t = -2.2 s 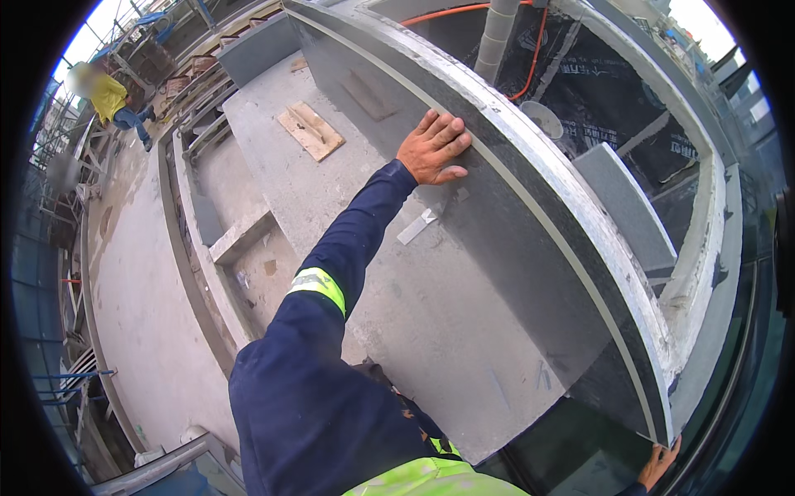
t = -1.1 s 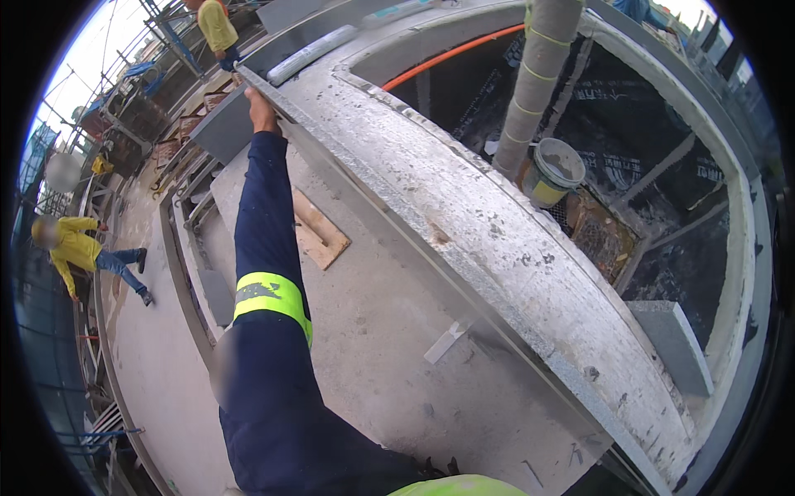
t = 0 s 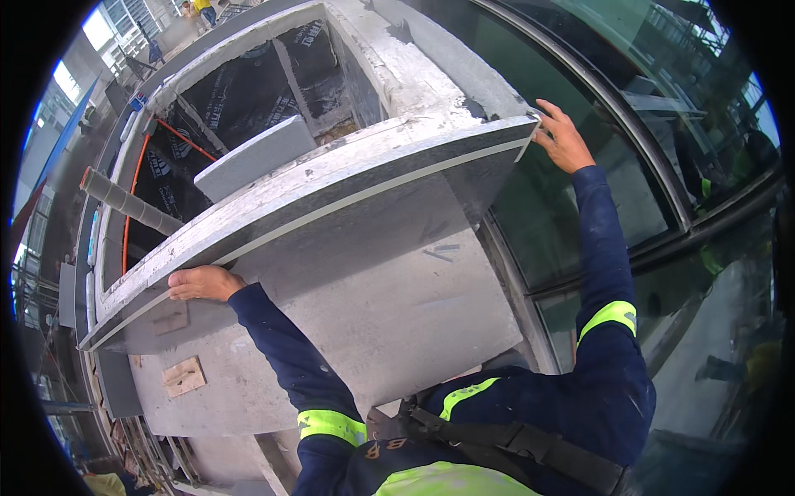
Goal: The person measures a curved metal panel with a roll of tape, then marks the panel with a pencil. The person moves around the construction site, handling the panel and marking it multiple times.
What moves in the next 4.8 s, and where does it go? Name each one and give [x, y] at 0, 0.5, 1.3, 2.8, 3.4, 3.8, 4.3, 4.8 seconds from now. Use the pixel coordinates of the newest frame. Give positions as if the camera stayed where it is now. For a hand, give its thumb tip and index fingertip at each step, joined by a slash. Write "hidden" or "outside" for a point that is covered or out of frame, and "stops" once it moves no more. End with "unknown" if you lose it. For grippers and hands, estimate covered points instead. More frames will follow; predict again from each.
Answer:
roll of masking tape: hidden [513, 122] [508, 121] [495, 118] [487, 113] [471, 91] [443, 56] [425, 21]
left hand: [170, 280]/[171, 292] [504, 153]/[476, 110] [521, 142]/[493, 115] [514, 155]/[493, 132] [516, 157]/[493, 135] [517, 166]/[491, 146] [528, 162]/[500, 159] [514, 188]/[502, 175]
right hand: [535, 134]/[532, 115] [513, 141]/[517, 134] [514, 115]/[518, 101] [498, 104]/[495, 96] [481, 96]/[477, 101] [471, 71]/[459, 76] [443, 44]/[442, 44] [427, 12]/[431, 14]

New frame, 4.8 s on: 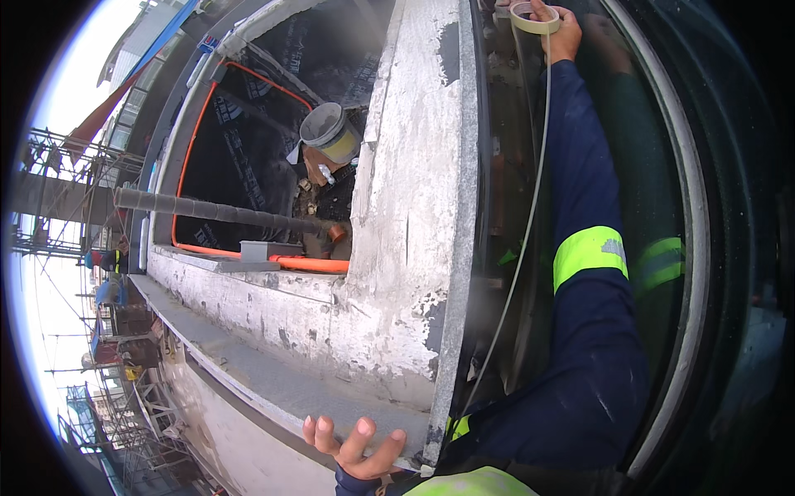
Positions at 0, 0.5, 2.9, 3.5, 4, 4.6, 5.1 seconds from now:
roll of masking tape: [535, 17] outside hidden hidden hidden hidden hidden
left hand: [410, 446]/[398, 436] [413, 455]/[394, 444] [432, 420]/[405, 408] [348, 486]/[356, 449] [365, 446]/[359, 441] [338, 431]/[335, 421] [225, 354]/[220, 302]
right hand: [540, 2]/[548, 7] outside [476, 304]/[482, 262] [378, 458]/[379, 424] outside/[382, 463] [485, 471]/[491, 381] [542, 457]/[565, 364]

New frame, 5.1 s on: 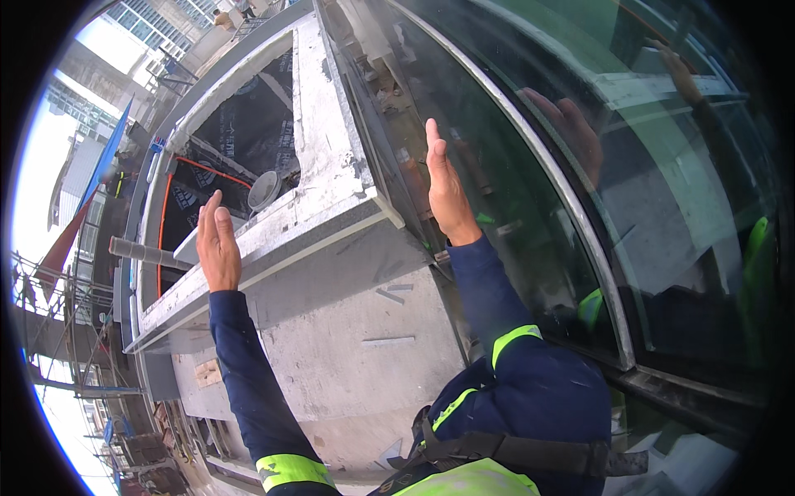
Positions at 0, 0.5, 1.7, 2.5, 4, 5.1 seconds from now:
left hand: [225, 212]/[222, 201] [246, 199]/[244, 208] [245, 198]/[249, 211] [237, 207]/[247, 215] [231, 209]/[226, 207] [349, 378]/[338, 361]

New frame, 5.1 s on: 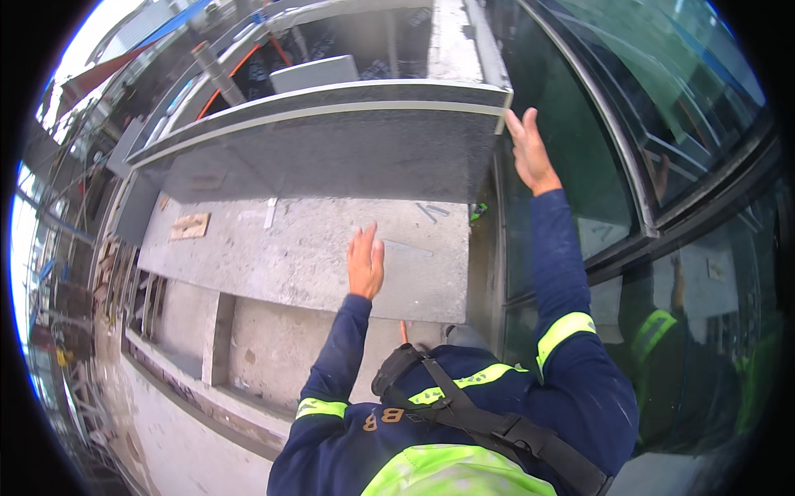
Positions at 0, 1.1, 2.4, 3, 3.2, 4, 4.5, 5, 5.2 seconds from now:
left hand: [377, 246]/[371, 229] [293, 416]/[309, 416] [219, 382]/[239, 387] [186, 382]/[202, 385] [194, 379]/[211, 384] [182, 365]/[199, 369] [188, 355]/[202, 362] [173, 346]/[180, 349] [152, 344]/[161, 345]
right hand: [529, 115]/[505, 110] [354, 136]/[332, 109] [183, 162]/[171, 148] [154, 172]/[144, 160] [154, 174]/[144, 161] [154, 173]/[142, 162] [154, 238]/[148, 228] [162, 285]/[163, 282] [126, 277]/[121, 269]

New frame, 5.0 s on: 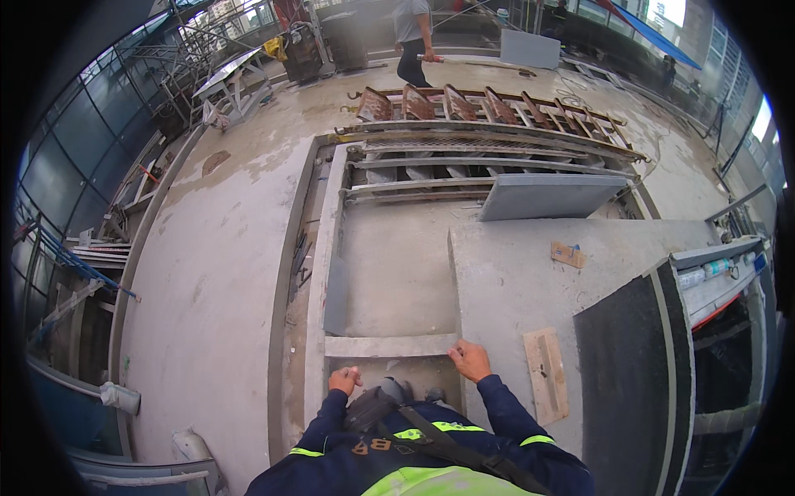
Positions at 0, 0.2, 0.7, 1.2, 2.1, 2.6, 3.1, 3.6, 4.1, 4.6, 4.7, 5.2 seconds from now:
left hand: [357, 367]/[358, 375] [341, 342]/[348, 345] [348, 275]/[397, 259] [344, 310]/[339, 305] [330, 187]/[330, 194] [394, 181]/[390, 184] [491, 146]/[487, 151] [550, 155]/[542, 158] [604, 177]/[597, 177] [665, 194]/[660, 196] [663, 192]/[658, 193] [650, 199]/[643, 198]
right hand: [447, 355]/[452, 347] [441, 316]/[451, 284] [416, 285]/[410, 285] [375, 262]/[350, 272] [424, 152]/[426, 157] [480, 158]/[482, 169] [572, 136]/[588, 147] [683, 272]/[660, 301] [700, 276]/[668, 298] [713, 265]/[686, 287] [711, 265]/[683, 286] [682, 276]/[645, 301]

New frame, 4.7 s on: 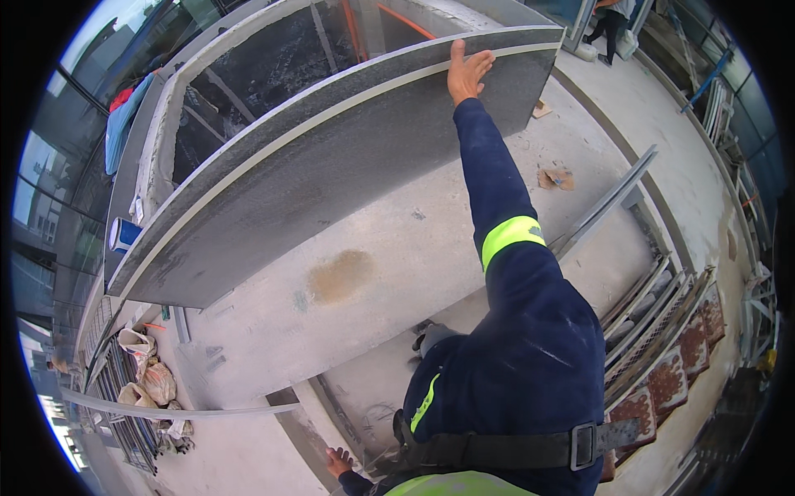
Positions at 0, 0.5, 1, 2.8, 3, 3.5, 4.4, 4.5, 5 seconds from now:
left hand: [325, 447]/[334, 446] [361, 422]/[371, 426] [321, 406]/[333, 410] [340, 487]/[354, 482] [355, 485]/[368, 481] [317, 456]/[327, 453] [257, 387]/[258, 382] [240, 386]/[241, 381] [164, 406]/[151, 420]
right hand: [459, 41]/[492, 53] [527, 34]/[538, 48] [558, 33]/[559, 44] [139, 299]/[135, 268] [145, 323]/[129, 307] [271, 368]/[270, 364] [170, 259]/[166, 237] [145, 234]/[147, 205] [160, 218]/[172, 183]

